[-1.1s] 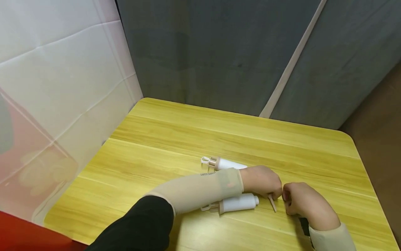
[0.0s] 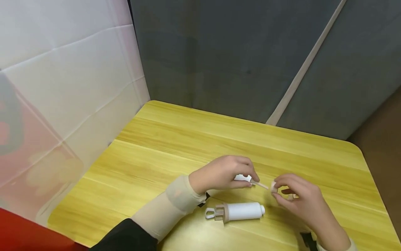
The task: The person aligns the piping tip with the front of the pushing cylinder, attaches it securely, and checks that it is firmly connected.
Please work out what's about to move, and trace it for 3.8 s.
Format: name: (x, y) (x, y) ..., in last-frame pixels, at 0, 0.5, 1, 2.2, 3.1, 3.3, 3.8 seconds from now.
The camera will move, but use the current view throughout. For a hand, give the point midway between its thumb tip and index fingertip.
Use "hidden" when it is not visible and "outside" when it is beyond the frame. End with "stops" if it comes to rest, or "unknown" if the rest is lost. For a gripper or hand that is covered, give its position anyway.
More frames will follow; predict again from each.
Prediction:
thin beige piping tip: (260, 185) (263, 188) (268, 197) (263, 191) (274, 195) (277, 195) (280, 194)
beige screw collar: (274, 187) (271, 187) (268, 189) (267, 189) (264, 190) (266, 190) (272, 187)
left hand: (244, 183) (247, 186) (249, 190) (246, 189) (249, 194) stops

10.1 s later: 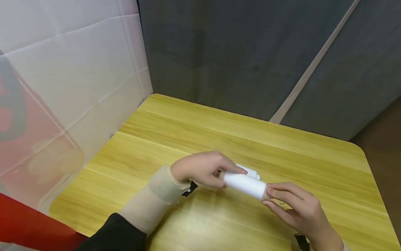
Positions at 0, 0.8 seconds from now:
beige screw collar: (267, 193) (274, 185)
right hand: (256, 198) (262, 186)

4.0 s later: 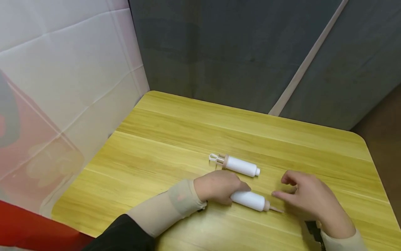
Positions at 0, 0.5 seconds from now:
right hand: (267, 191) (285, 188)

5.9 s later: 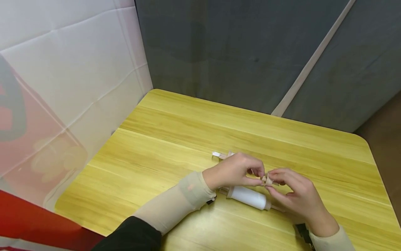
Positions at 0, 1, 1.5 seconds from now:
white piping cylinder with beige plunger: (230, 155) (230, 155) (237, 164)
thin beige piping tip: (271, 182) (278, 184) (283, 178)
beige screw collar: (268, 180) (270, 178) (275, 173)
left hand: (252, 180) (246, 168) (227, 165)
right hand: (260, 183) (261, 181) (265, 175)

